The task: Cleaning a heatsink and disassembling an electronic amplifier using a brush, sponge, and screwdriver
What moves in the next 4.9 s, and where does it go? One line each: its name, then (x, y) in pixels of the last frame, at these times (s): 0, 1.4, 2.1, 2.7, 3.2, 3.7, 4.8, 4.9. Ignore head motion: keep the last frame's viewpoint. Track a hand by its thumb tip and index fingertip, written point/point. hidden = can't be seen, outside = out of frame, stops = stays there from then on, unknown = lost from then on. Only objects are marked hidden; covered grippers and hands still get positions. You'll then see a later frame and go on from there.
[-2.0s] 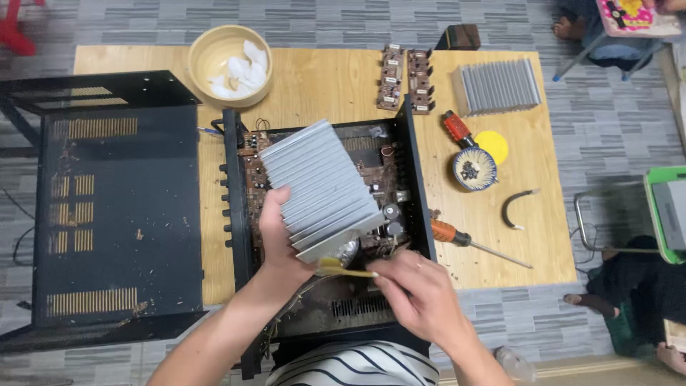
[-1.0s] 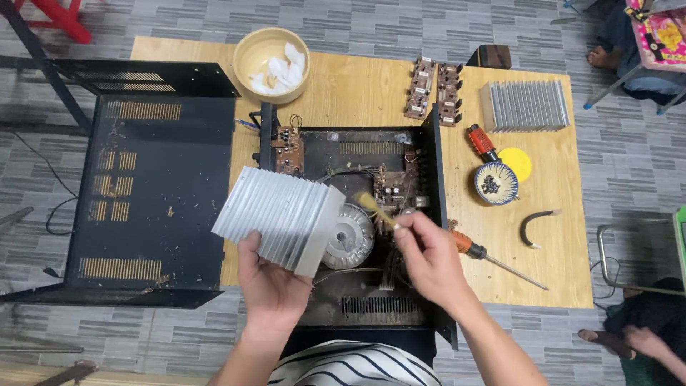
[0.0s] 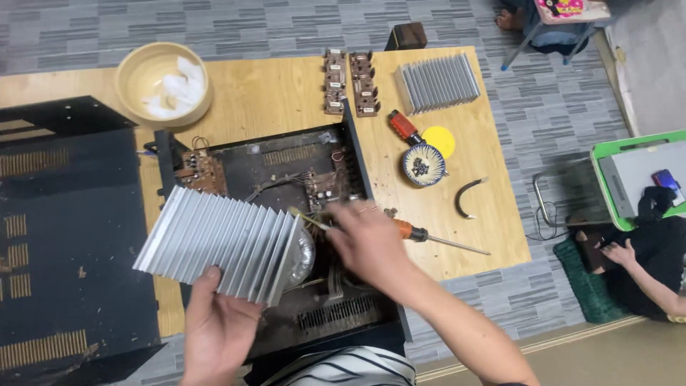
silver finned aluminum heatsink: (219, 246) (259, 160) (274, 150) (254, 171) (256, 178) (265, 200) (243, 179) (235, 173)
round yellow sponge: (437, 143) (321, 206) (367, 163) (296, 223) (249, 210) (284, 123) (271, 255) (275, 290)
left hand: (216, 269)/(221, 247) (236, 160)/(264, 158) (251, 191)/(259, 161) (196, 157)/(263, 160) (205, 162)/(269, 155) (237, 168)/(289, 166) (190, 169)/(245, 148) (180, 169)/(236, 146)
right hand: (330, 233)/(328, 208) (329, 214)/(310, 196) (362, 175)/(345, 150) (294, 233)/(274, 203) (254, 234)/(227, 206) (283, 138)/(260, 114) (284, 269)/(253, 248) (287, 301)/(257, 283)

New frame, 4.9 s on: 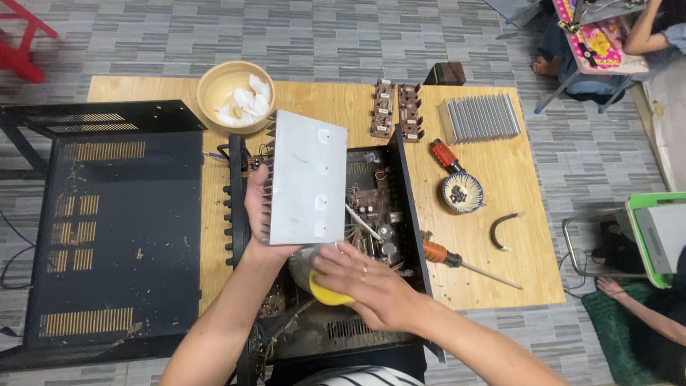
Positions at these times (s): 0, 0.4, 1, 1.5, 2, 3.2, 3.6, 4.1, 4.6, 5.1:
silver finned aluminum heatsink: (307, 178) (325, 204) (348, 213) (353, 214) (350, 201) (345, 185) (345, 186) (351, 184) (348, 214) (344, 202)
round yellow sponge: (329, 288) (352, 157) (444, 188) (388, 221) (443, 188) (424, 192) (382, 210) (394, 204) (404, 191) (415, 184)
left hand: (264, 169)/(310, 155) (305, 187)/(339, 177) (333, 274)/(348, 179) (349, 272)/(352, 187) (348, 259)/(347, 175) (351, 228)/(325, 161) (356, 234)/(329, 166) (360, 229)/(310, 154) (342, 219)/(338, 194) (344, 232)/(328, 207)
right hand: (344, 298)/(317, 278) (353, 171)/(345, 141) (472, 178)/(453, 167) (416, 237)/(370, 212) (474, 176)/(441, 158) (453, 192)/(431, 185) (387, 198)/(384, 192) (388, 202)/(383, 193) (395, 192)/(381, 191) (415, 185)/(410, 181)

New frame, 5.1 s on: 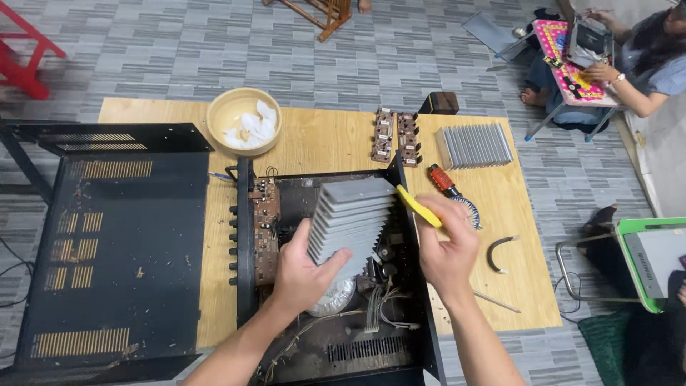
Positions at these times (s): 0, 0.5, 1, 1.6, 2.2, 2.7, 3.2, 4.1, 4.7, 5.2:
round yellow sponge: (419, 207) (392, 226) (385, 224) (376, 233) (394, 223) (374, 224) (382, 219) (391, 219) (401, 214) (397, 212)
right hand: (419, 208)/(414, 204) (401, 221)/(394, 220) (391, 217)/(385, 214) (381, 218)/(374, 210) (406, 216)/(397, 206) (382, 221)/(375, 219) (399, 215)/(393, 217) (403, 217)/(397, 218) (413, 214)/(405, 215) (410, 212)/(403, 215)

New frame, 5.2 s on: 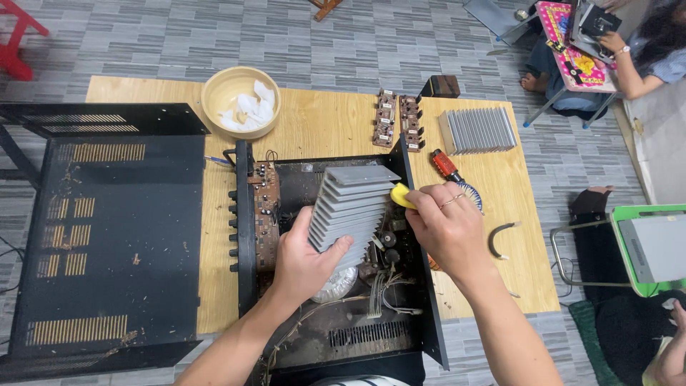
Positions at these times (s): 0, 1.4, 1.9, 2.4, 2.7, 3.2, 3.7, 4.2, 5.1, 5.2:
silver finned aluminum heatsink: (352, 213) (351, 216) (354, 219) (354, 217) (356, 223) (353, 220) (357, 222) (357, 217) (354, 227) (355, 227)
round yellow sponge: (403, 196) (388, 205) (368, 210) (397, 205) (349, 211) (428, 206) (419, 208) (347, 215) (420, 198) (422, 190)
right hand: (417, 196)/(409, 199) (386, 211)/(392, 203) (382, 208)/(371, 203) (411, 202)/(404, 198) (369, 215)/(357, 212) (441, 207)/(436, 209) (434, 208)/(427, 204) (361, 219)/(350, 216) (431, 194)/(438, 194) (432, 193)/(444, 188)

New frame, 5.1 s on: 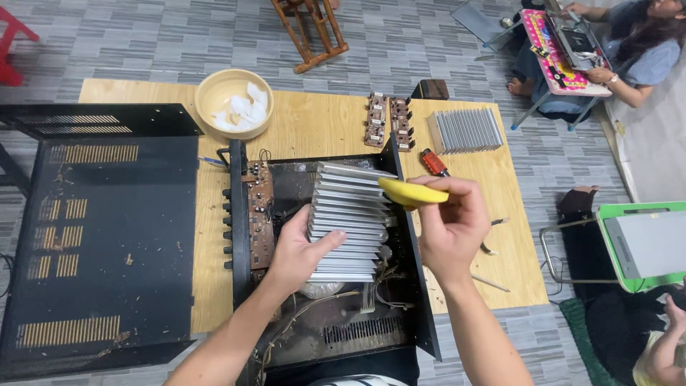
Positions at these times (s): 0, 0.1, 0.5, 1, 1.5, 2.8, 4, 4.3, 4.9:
silver finned aluminum heatsink: (348, 222) (350, 222) (350, 222) (348, 217) (351, 214) (345, 213) (345, 211) (349, 214) (359, 209)
round yellow sponge: (412, 192) (413, 185) (369, 200) (396, 198) (347, 204) (403, 207) (385, 209) (381, 213) (319, 223)
right hand: (422, 188)/(429, 187) (423, 187)/(435, 182) (389, 198)/(371, 195) (414, 196)/(401, 193) (351, 207)/(351, 203) (428, 203)/(411, 209) (398, 208)/(391, 212) (392, 206)/(384, 211) (330, 230)/(324, 236)

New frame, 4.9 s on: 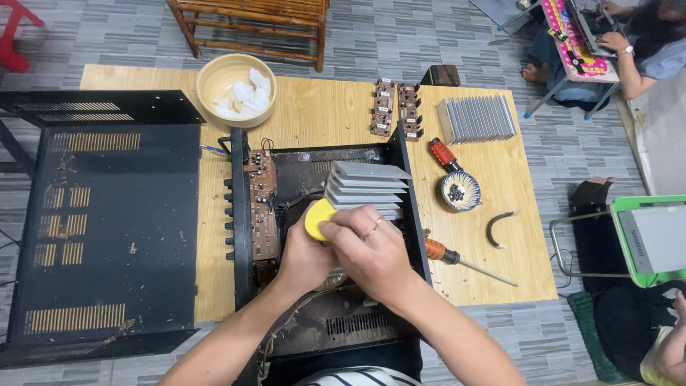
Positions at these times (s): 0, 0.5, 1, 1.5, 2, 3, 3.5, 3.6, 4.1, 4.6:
silver finned aluminum heatsink: (362, 204) (368, 215) (356, 214) (351, 211) (350, 209) (357, 212) (362, 219) (363, 221) (359, 216) (352, 210)
round yellow sponge: (319, 219) (367, 228) (420, 211) (400, 208) (408, 215) (356, 229) (441, 264) (440, 260) (428, 271) (422, 286)
left hand: (354, 233)/(341, 218) (368, 244)/(353, 218) (350, 231)/(336, 203) (347, 227)/(332, 201) (346, 227)/(330, 201) (359, 234)/(343, 209) (355, 236)/(345, 207) (355, 238)/(345, 206) (353, 231)/(341, 202) (347, 227)/(335, 200)
right hand: (331, 226)/(325, 233) (387, 231)/(380, 230) (437, 216)/(433, 212) (415, 211)/(407, 209) (411, 212)/(409, 212) (371, 222)/(371, 223) (453, 259)/(455, 257) (442, 266)/(454, 252) (431, 269)/(427, 270) (410, 276)/(423, 294)

